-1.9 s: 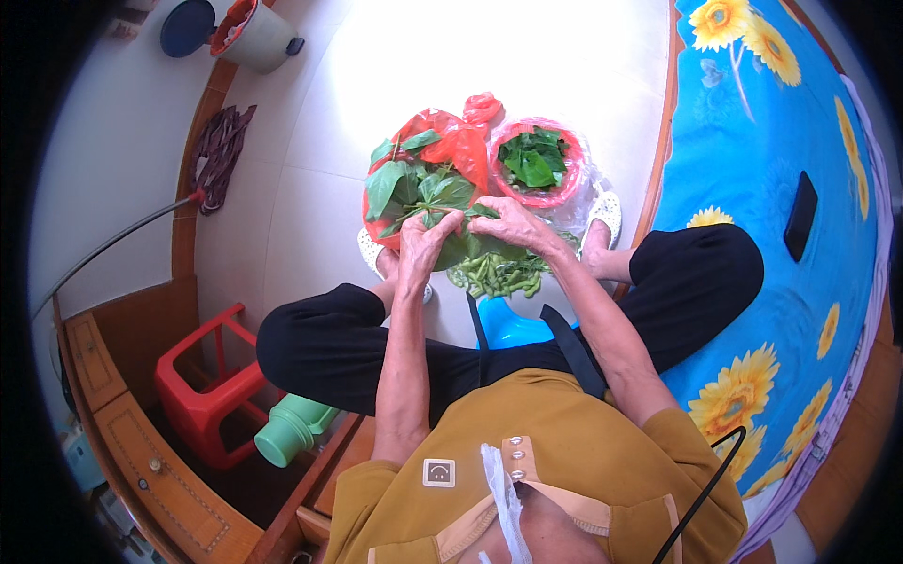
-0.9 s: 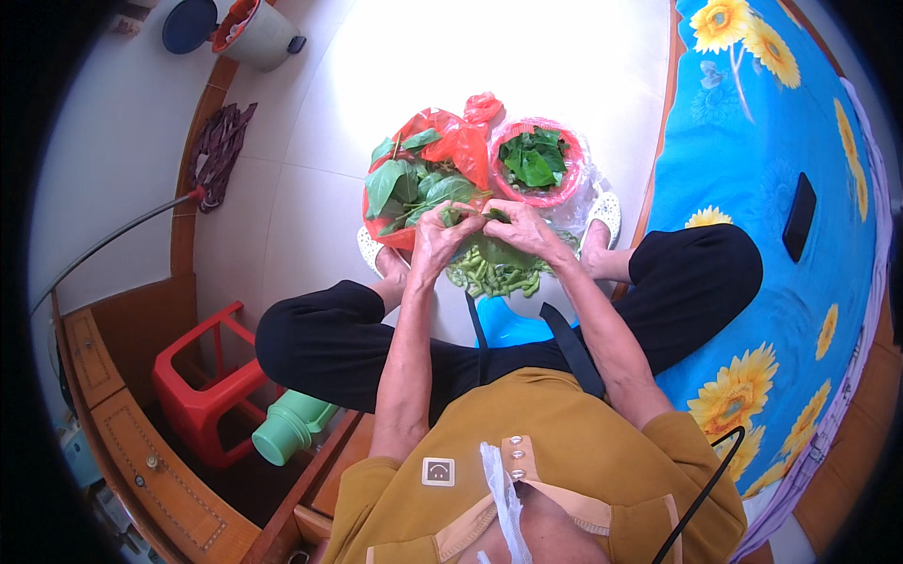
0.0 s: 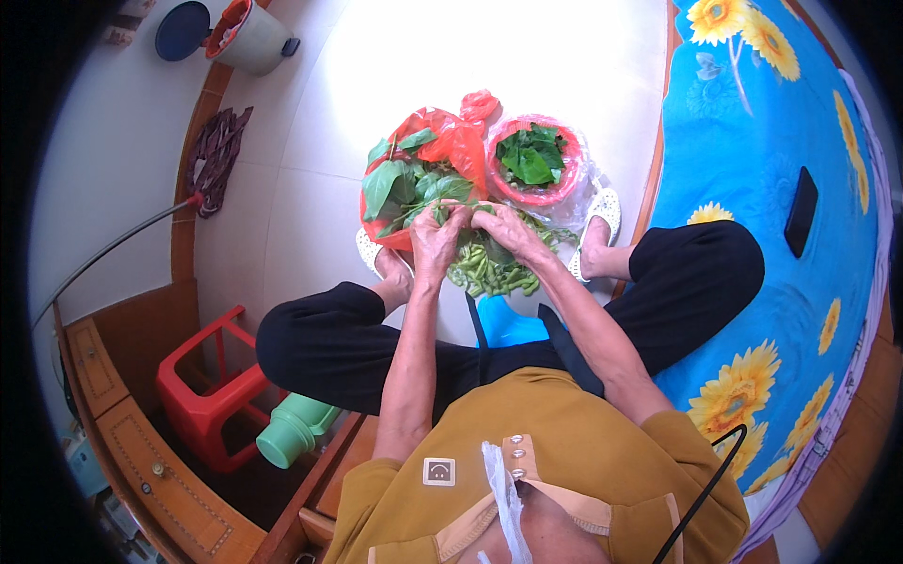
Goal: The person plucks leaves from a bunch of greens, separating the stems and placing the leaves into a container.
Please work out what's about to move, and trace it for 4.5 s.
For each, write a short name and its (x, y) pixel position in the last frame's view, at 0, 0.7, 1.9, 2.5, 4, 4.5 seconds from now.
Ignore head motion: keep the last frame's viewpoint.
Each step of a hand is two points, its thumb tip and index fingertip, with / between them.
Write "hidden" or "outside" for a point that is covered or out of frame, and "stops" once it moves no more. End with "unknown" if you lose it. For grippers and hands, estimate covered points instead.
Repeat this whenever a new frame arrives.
leafy green sprig: (459, 220) (460, 243) (489, 252) (481, 250) (432, 208) hidden
left hand: (462, 210)/(462, 212) (484, 234)/(476, 223) (487, 239)/(480, 241) (475, 232)/(473, 230) (444, 204)/(441, 203) (462, 225)/(460, 213)
right hand: (474, 220)/(472, 227) (530, 160)/(543, 145) (492, 245)/(495, 245) (485, 238)/(485, 239) (484, 249)/(484, 262) (527, 159)/(556, 133)

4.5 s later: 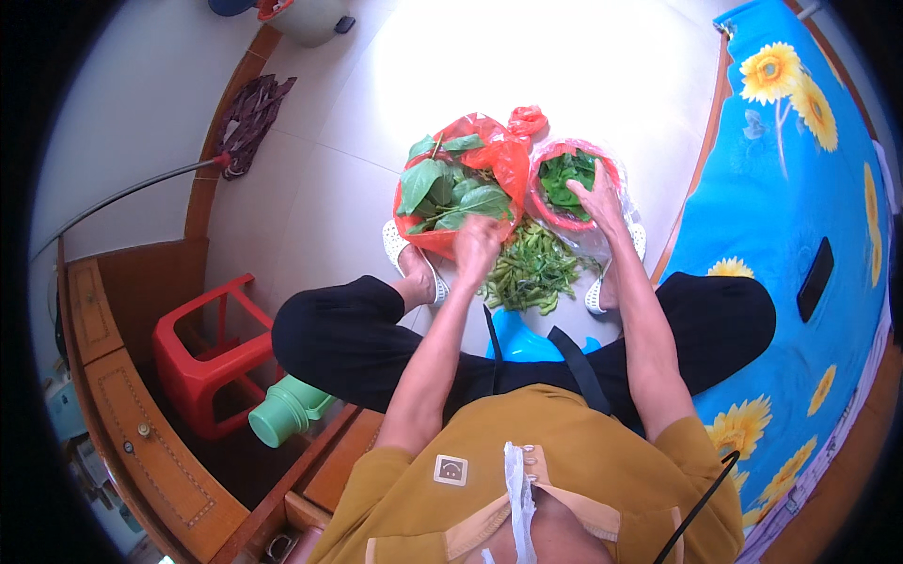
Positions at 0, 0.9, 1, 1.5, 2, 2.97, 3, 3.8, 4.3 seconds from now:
leafy green sprig: (427, 166) (496, 201) (505, 215) (510, 238) (506, 268) (503, 269) (503, 269) (502, 262) (489, 257)
left hand: (493, 237)/(493, 224) (503, 252)/(498, 228) (499, 231)/(486, 204) (501, 243)/(504, 229) (507, 253)/(511, 245) (504, 244)/(500, 245) (503, 244)/(500, 245) (503, 235)/(496, 245) (485, 219)/(482, 222)
right hand: (568, 183)/(598, 161) (496, 211)/(480, 207) (506, 228)/(490, 225) (564, 209)/(537, 227) (530, 235)/(527, 225) (531, 244)/(528, 233) (530, 242)/(526, 236) (513, 241)/(512, 246) (526, 246)/(524, 257)

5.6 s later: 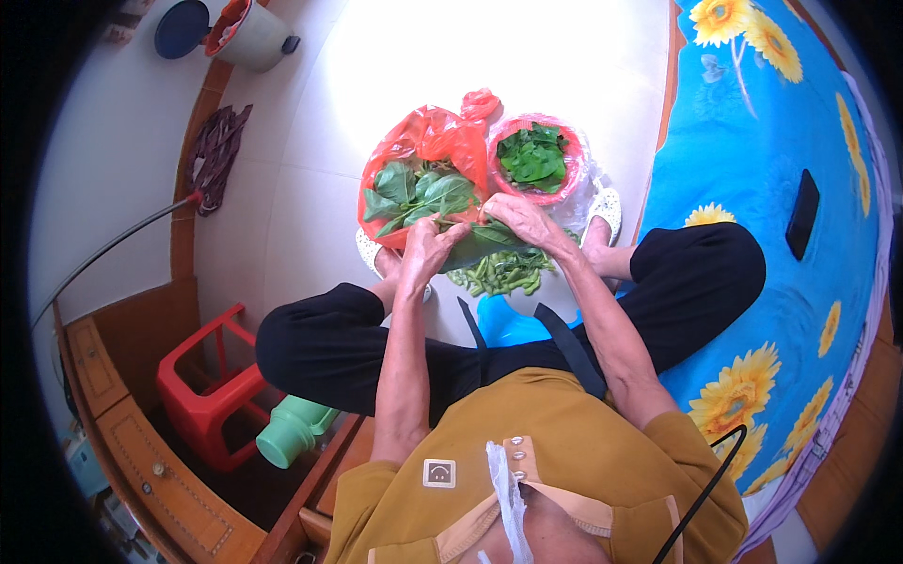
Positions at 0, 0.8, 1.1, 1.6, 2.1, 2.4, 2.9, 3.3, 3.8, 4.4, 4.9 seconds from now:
leafy green sprig: (473, 235) (474, 236) (473, 235) (465, 232) (449, 229) (463, 232) (448, 223) (454, 219) (452, 229) (431, 232) (401, 223)
left hand: (467, 226)/(463, 223) (471, 223)/(467, 219) (465, 222)/(461, 218) (463, 217)/(463, 212) (451, 211)/(451, 212) (460, 213)/(460, 212) (444, 206)/(444, 205) (453, 212)/(449, 209) (461, 218)/(458, 213) (431, 205)/(429, 201) (398, 197)/(396, 193)
right hand: (490, 212)/(489, 214) (482, 230)/(480, 226) (483, 232)/(475, 229) (477, 227)/(477, 222) (490, 230)/(484, 224) (475, 223)/(480, 230) (484, 227)/(487, 233) (482, 206)/(477, 211) (505, 181)/(505, 188) (523, 150)/(509, 153) (512, 187)/(509, 192)

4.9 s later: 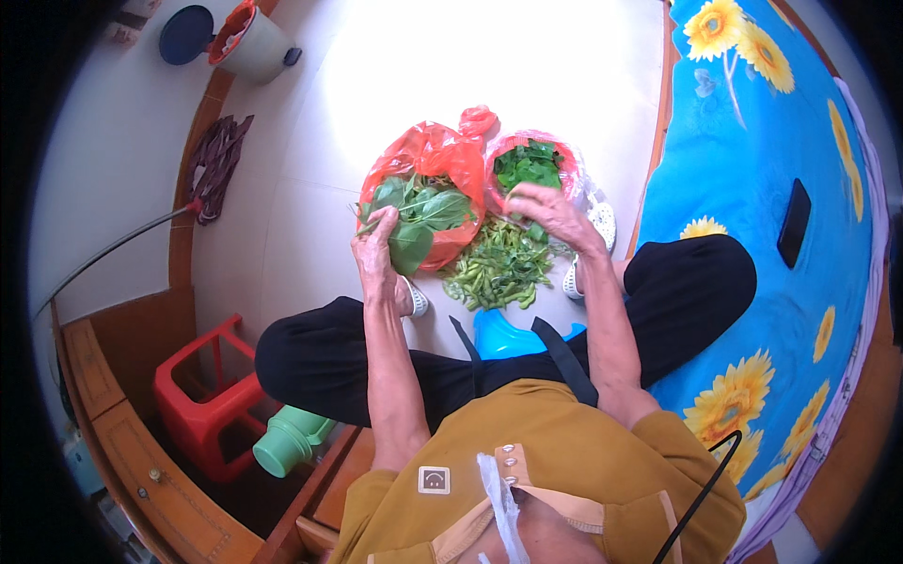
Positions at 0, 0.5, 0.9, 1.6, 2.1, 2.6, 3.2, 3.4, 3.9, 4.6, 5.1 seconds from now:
leafy green sprig: (401, 237) (440, 215) (460, 222) (475, 233) (480, 232) (474, 230) (463, 212) (421, 191) hidden hidden hidden
leafy green sprig: (443, 207) (443, 207) (443, 207) (443, 207) (443, 207) (443, 207) (443, 207) (443, 207) (443, 207) (411, 204) (433, 206)
left hand: (398, 211)/(395, 207) (414, 213)/(437, 203) (442, 215)/(461, 207) (473, 231)/(469, 217) (470, 222)/(468, 228) (463, 216)/(463, 220) (458, 215)/(459, 215) (423, 207)/(423, 205) (465, 231)/(464, 222) (384, 207)/(370, 186) (432, 221)/(414, 205)
right hand: (509, 203)/(506, 208) (511, 191)/(524, 185) (464, 231)/(474, 237) (482, 232)/(477, 223) (486, 226)/(482, 226) (480, 232)/(480, 238) (466, 236)/(461, 239) (475, 262)/(475, 266) (535, 159)/(553, 140) (499, 197)/(495, 182) (451, 220)/(446, 209)

